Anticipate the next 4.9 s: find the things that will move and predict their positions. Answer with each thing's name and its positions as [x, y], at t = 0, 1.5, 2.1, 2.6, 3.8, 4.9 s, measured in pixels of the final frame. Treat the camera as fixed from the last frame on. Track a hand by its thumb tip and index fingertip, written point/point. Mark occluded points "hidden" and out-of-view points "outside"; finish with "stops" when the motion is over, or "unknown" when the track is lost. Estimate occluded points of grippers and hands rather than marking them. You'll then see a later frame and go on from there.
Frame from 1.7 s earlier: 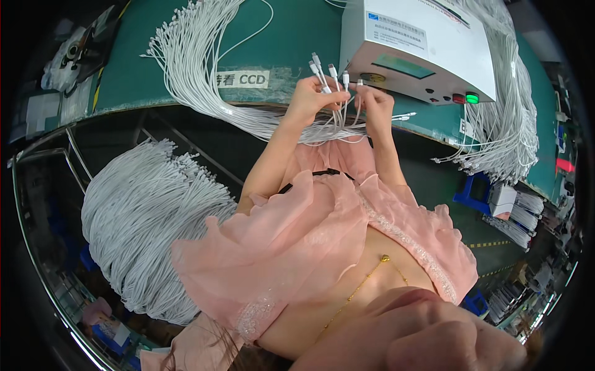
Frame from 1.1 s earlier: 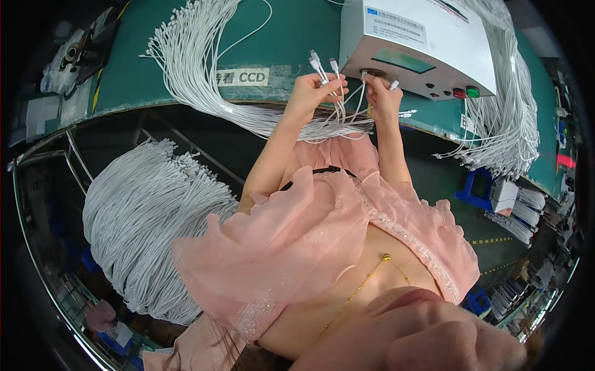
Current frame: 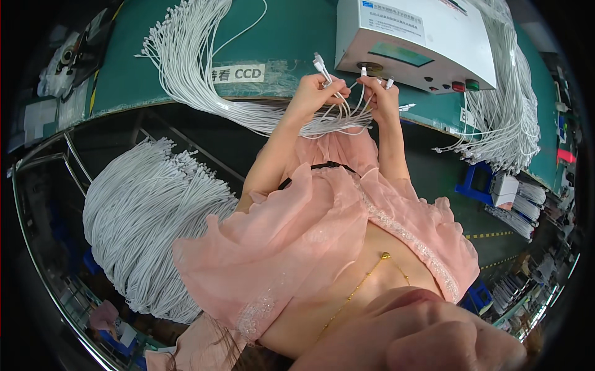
left hand: [341, 82]/[343, 86] [349, 97]/[348, 84] [336, 72]/[340, 72] [341, 83]/[343, 83] [339, 83]/[343, 84] [332, 83]/[335, 73]
right hand: [364, 79]/[361, 82] [360, 74]/[357, 76] [362, 74]/[365, 76] [361, 72]/[355, 71] [350, 84]/[350, 76] [361, 69]/[360, 72]

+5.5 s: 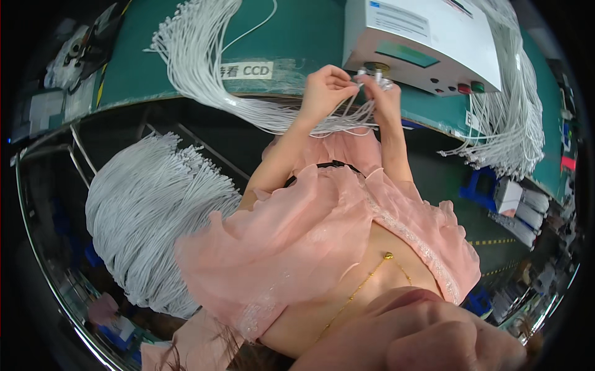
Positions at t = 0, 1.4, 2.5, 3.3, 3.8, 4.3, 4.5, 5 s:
bundle of white cables: [242, 109] [238, 114] [251, 118] [256, 116] [253, 113] [238, 105] [236, 104] [240, 88]
left hand: [355, 89]/[348, 81] [246, 110]/[216, 100] [327, 120]/[326, 95] [350, 115]/[352, 109] [353, 125]/[356, 121] [247, 86]/[210, 82] [245, 105]/[239, 102] [212, 87]/[211, 86]
right hand: [363, 81]/[362, 82] [379, 97]/[374, 93] [379, 102]/[356, 89] [390, 104]/[371, 88] [405, 99]/[395, 86] [393, 94]/[403, 80] [284, 95]/[280, 80] [226, 62]/[227, 37]

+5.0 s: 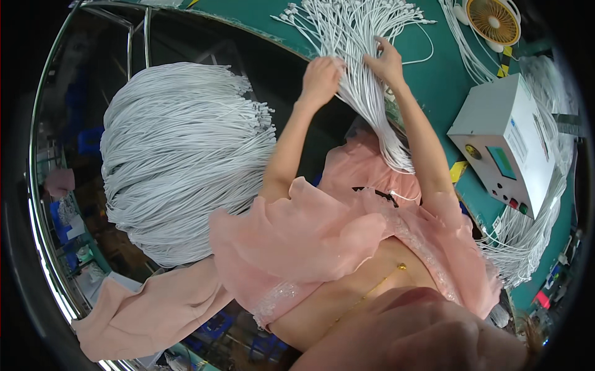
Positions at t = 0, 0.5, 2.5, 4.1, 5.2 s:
bundle of white cables: [361, 88] [364, 90] [363, 107] [358, 110] [358, 110]
few loose white cables: hidden hidden outside [295, 23] outside
left hand: [342, 70]/[340, 68] [335, 70]/[332, 61] outside [288, 23]/[293, 40] unknown
right hand: [363, 57]/[375, 38] [386, 64]/[392, 50] [366, 148]/[371, 130] unknown

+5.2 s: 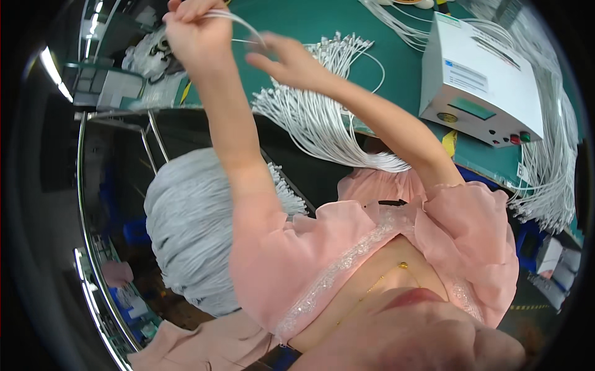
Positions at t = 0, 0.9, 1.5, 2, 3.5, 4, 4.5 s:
bundle of white cables: [330, 148] [330, 148] [340, 145] [275, 145] hidden hidden hidden
left hand: [171, 4]/[170, 6] outside [301, 142]/[340, 119] [213, 137]/[231, 117] [337, 133]/[357, 105] [534, 265]/[571, 212] [420, 164]/[445, 110]

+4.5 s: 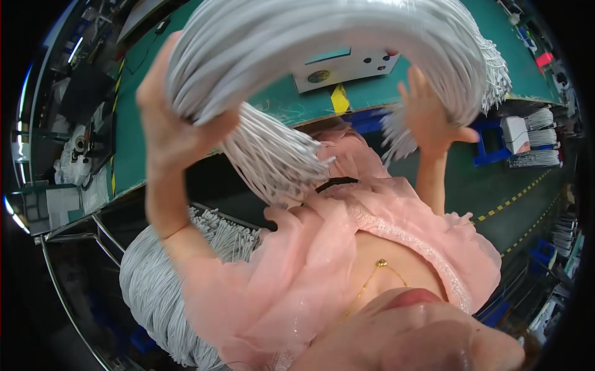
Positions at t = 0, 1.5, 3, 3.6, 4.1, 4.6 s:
thick bundle of white cables: [321, 23] [268, 147] [252, 149] [248, 150] stops
left hand: [240, 102]/[219, 47] [278, 97]/[266, 92] [301, 99]/[292, 94] [296, 95]/[294, 92] [294, 95]/[293, 92] [304, 99]/[300, 93]
right hand: [476, 137]/[436, 70] [350, 124]/[353, 104] [320, 87]/[316, 89] [322, 91]/[318, 94] [319, 87]/[317, 91] [312, 90]/[308, 93]

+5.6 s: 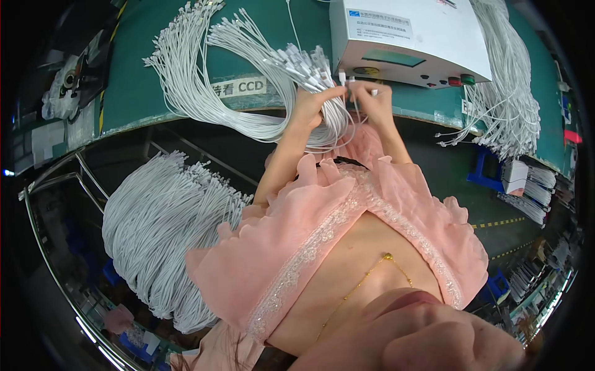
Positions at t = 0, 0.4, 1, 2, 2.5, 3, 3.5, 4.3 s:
left hand: [340, 89]/[335, 83] [336, 89]/[334, 84] [344, 91]/[337, 79] [335, 87]/[331, 79] [340, 96]/[336, 85] [322, 74]/[323, 73] [346, 95]/[342, 83] [346, 102]/[340, 88]
right hand: [353, 85]/[349, 87] [361, 79]/[358, 80] [352, 83]/[348, 85] [358, 76]/[355, 77] [357, 81]/[354, 82] [360, 77]/[357, 80] [354, 83]/[348, 84] [352, 84]/[346, 84]

